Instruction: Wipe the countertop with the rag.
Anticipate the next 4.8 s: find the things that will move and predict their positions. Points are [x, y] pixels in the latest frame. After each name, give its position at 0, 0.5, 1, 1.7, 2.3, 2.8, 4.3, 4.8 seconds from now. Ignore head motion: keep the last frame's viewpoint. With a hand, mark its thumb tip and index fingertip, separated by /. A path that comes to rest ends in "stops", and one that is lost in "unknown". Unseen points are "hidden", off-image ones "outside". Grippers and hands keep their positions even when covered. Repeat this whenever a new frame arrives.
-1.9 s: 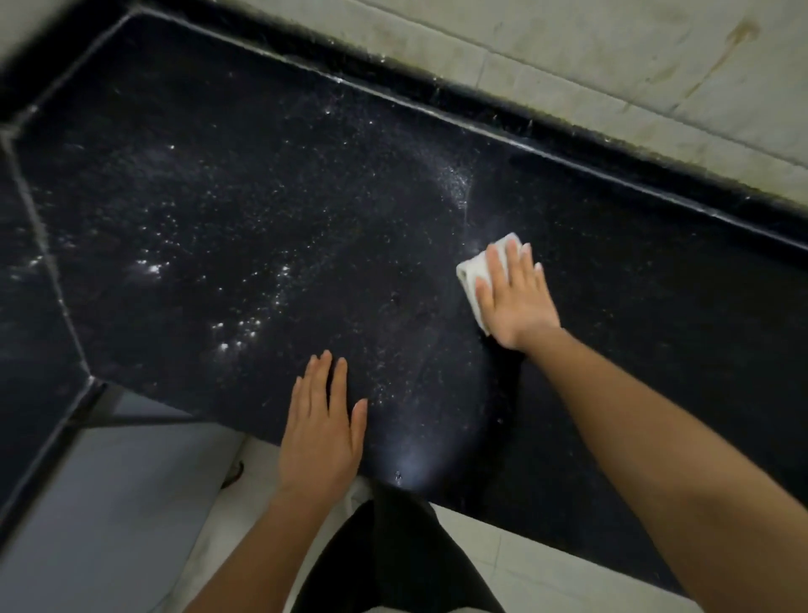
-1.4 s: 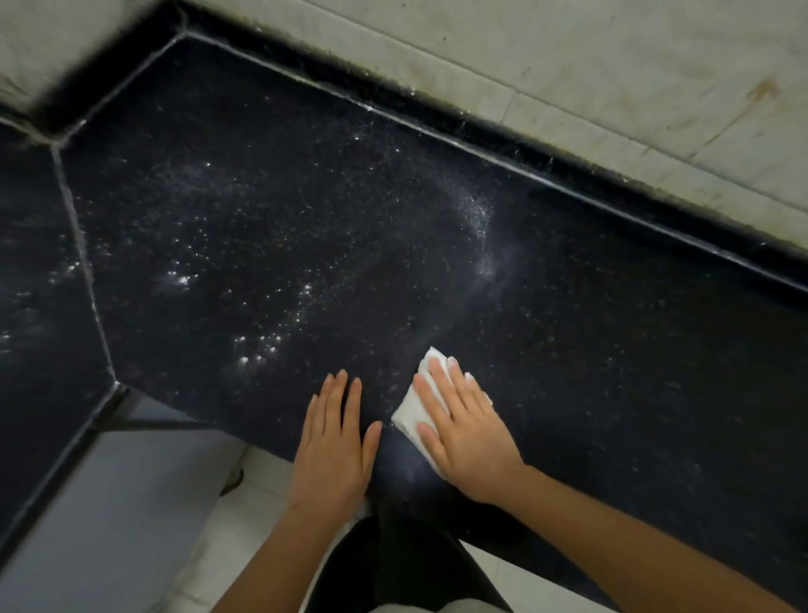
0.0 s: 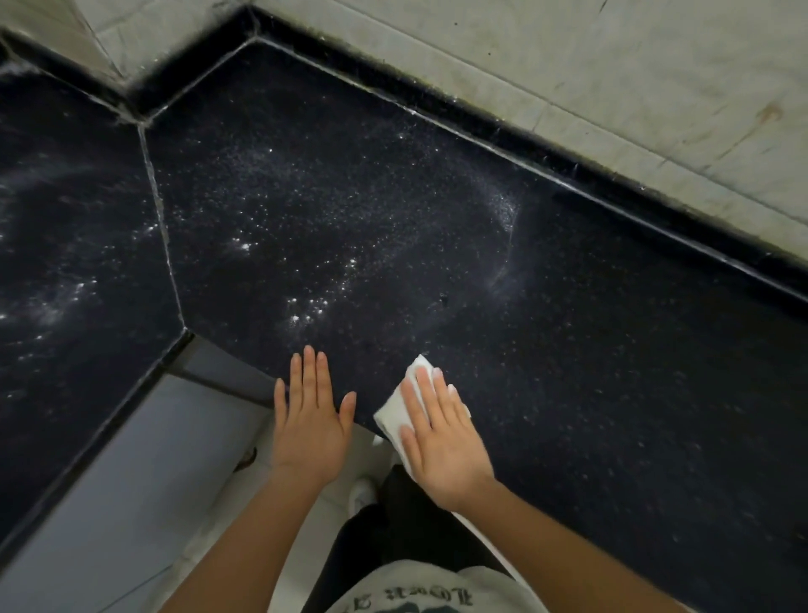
white folded rag: [412, 407] [564, 319] [452, 317] [541, 227] [525, 213] [449, 204] [424, 191] [401, 210]
left hand: [348, 392]/[313, 356] [354, 394]/[316, 355] [352, 384]/[320, 359] [439, 308]/[422, 275] [437, 309]/[422, 276] [437, 309]/[422, 276] [267, 254]/[258, 232] [267, 252]/[257, 229]
right hand: [408, 422]/[415, 378] [543, 314]/[576, 302] [451, 328]/[442, 294] [537, 228]/[539, 206] [522, 212]/[524, 195] [445, 209]/[442, 181] [421, 194]/[429, 172] [391, 214]/[405, 192]

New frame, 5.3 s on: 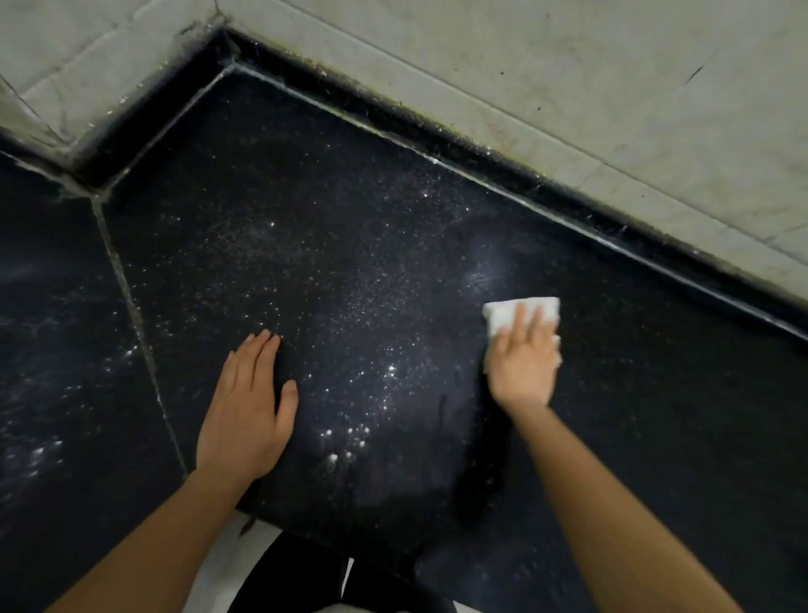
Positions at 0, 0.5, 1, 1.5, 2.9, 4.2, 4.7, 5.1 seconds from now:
white folded rag: [521, 326] [542, 345] [388, 426] [408, 342] [359, 473] [427, 413] [374, 358] [437, 270]
left hand: [292, 381]/[270, 339] [289, 382]/[271, 339] [287, 381]/[269, 338] [287, 380]/[271, 337] [231, 475]/[173, 435] [196, 477]/[173, 430] [248, 434]/[179, 422] [302, 392]/[236, 381]
right hand: [507, 330]/[526, 312] [531, 346]/[549, 322] [386, 445]/[386, 402] [396, 356]/[418, 319] [336, 505]/[359, 457] [419, 423]/[431, 379] [376, 380]/[365, 339] [424, 281]/[438, 247]

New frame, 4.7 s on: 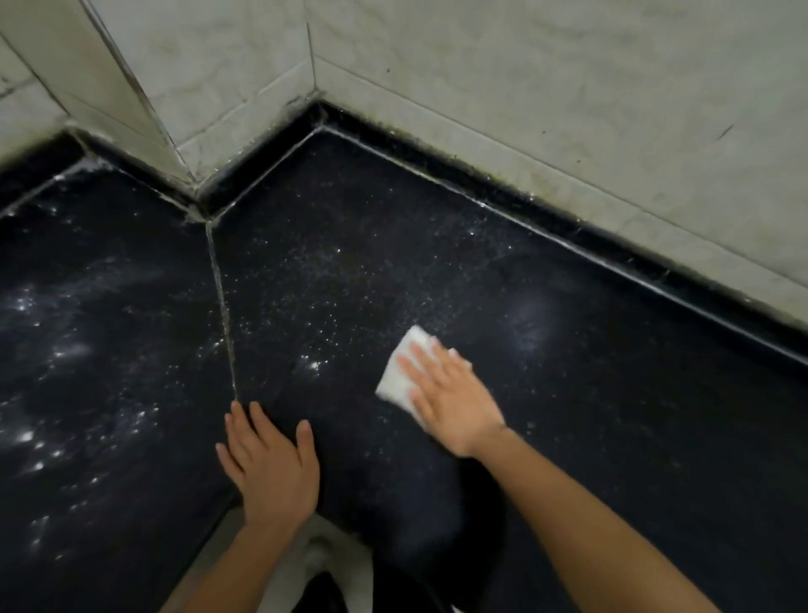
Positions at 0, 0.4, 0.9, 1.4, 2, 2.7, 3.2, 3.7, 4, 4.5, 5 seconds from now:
white folded rag: [414, 370] [477, 298] [570, 288] [436, 291] [467, 227] [355, 291] [439, 250] [487, 266] [387, 324] [434, 298] [312, 314]
left hand: [301, 422]/[247, 405] [349, 392]/[296, 376] [349, 392]/[296, 377] [348, 392]/[296, 376] [348, 392]/[296, 377] [347, 392]/[296, 377] [346, 392]/[294, 379] [341, 393]/[286, 370] [293, 426]/[222, 413] [283, 433]/[209, 416] [277, 431]/[208, 415]
right hand: [415, 389]/[407, 353] [465, 306]/[479, 278] [557, 289]/[568, 271] [439, 301]/[425, 278] [451, 232]/[471, 212] [357, 305]/[343, 275] [427, 254]/[443, 232] [471, 272]/[493, 252] [372, 335]/[394, 302] [420, 306]/[437, 282] [313, 325]/[308, 288]

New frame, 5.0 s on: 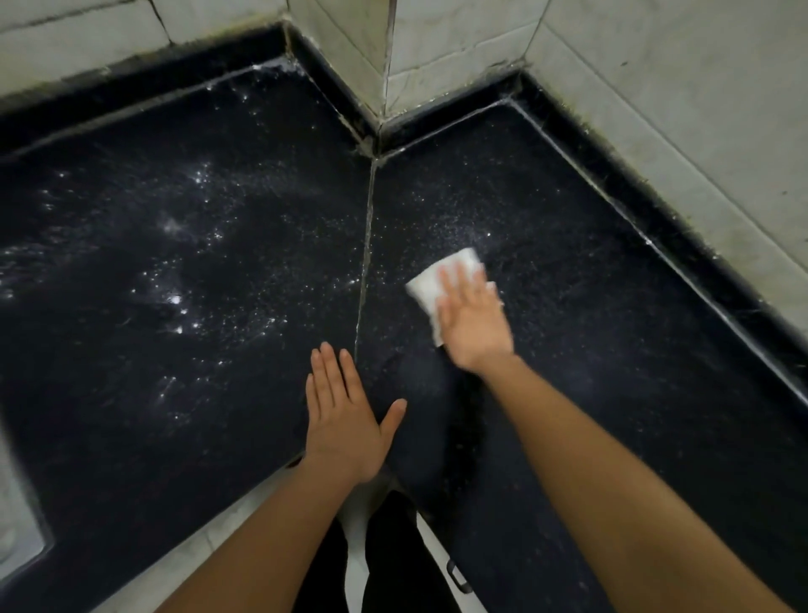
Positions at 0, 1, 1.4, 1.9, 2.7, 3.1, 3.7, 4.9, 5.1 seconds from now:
white folded rag: [447, 288] [492, 320] [522, 265] [524, 252] [520, 191] [576, 200] [502, 156] [426, 164] [501, 150]
left hand: [401, 394]/[334, 348] [403, 389]/[336, 346] [405, 302]/[374, 255] [383, 185]/[343, 154] [390, 187]/[347, 155] [391, 184]/[346, 153] stops
right hand: [445, 300]/[453, 261] [470, 324]/[498, 300] [519, 270]/[526, 244] [513, 266]/[521, 242] [510, 198]/[523, 175] [561, 194]/[585, 186] [500, 160]/[504, 139] [421, 177]/[421, 145] [495, 149]/[507, 134]

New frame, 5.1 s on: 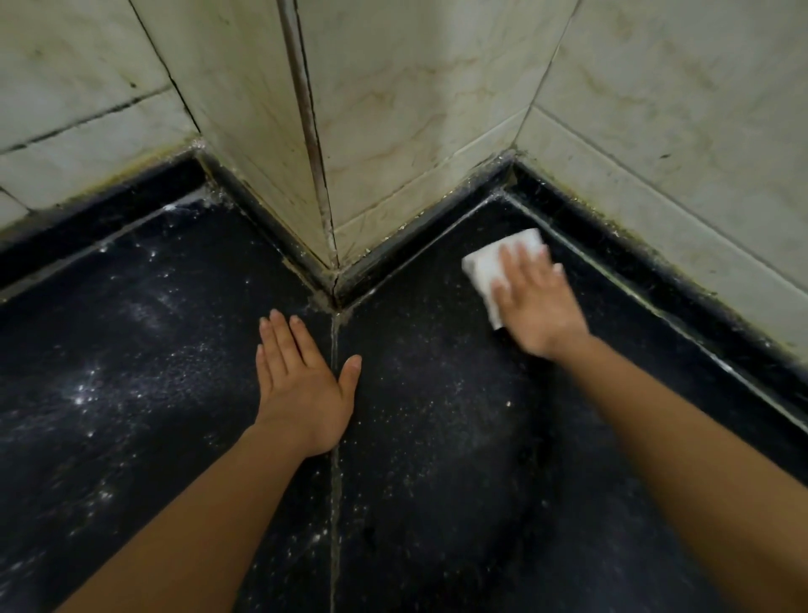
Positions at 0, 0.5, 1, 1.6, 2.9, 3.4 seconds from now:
white folded rag: [505, 269] [516, 388] [435, 508] [598, 384] [395, 347] outside
left hand: [357, 350]/[292, 313] [358, 353]/[293, 315] [361, 359]/[295, 319] [361, 357]/[296, 318] [305, 376]/[295, 318] [299, 388]/[294, 331]
right hand: [499, 277]/[508, 243] [530, 408]/[511, 354] [439, 555]/[424, 487] [582, 392]/[597, 362] [404, 365]/[384, 322] outside/[343, 598]

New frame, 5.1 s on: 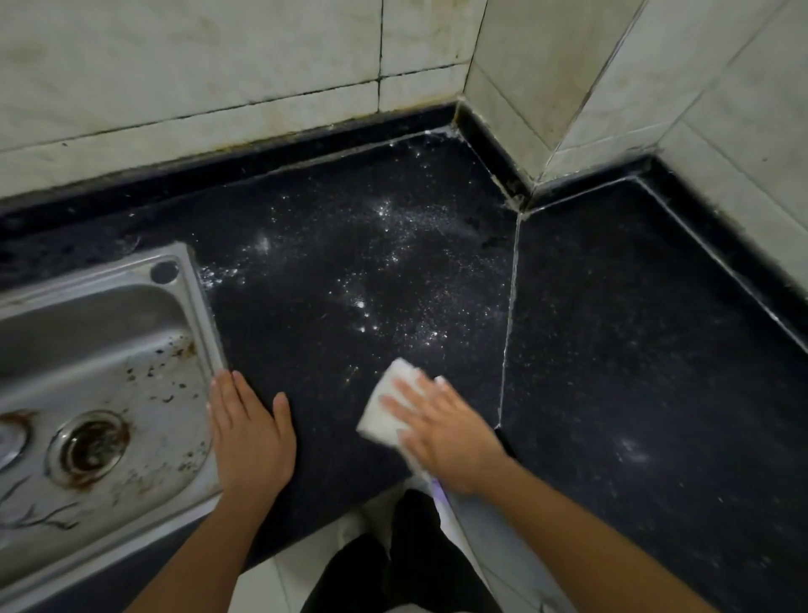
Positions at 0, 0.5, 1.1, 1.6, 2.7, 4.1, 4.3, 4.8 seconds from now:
white folded rag: [396, 406] [477, 326] [497, 260] [460, 300] [448, 233] [402, 186] [444, 153] [387, 184]
left hand: [279, 395]/[229, 374] [278, 396]/[231, 377] [277, 393]/[233, 374] [305, 311]/[276, 298] [326, 285]/[302, 269] stops
right hand: [406, 430]/[392, 397] [461, 334]/[475, 308] [488, 269]/[493, 245] [467, 314]/[450, 291] [450, 245]/[444, 223] [407, 191]/[397, 174] [440, 154]/[446, 141] [397, 189]/[381, 175]

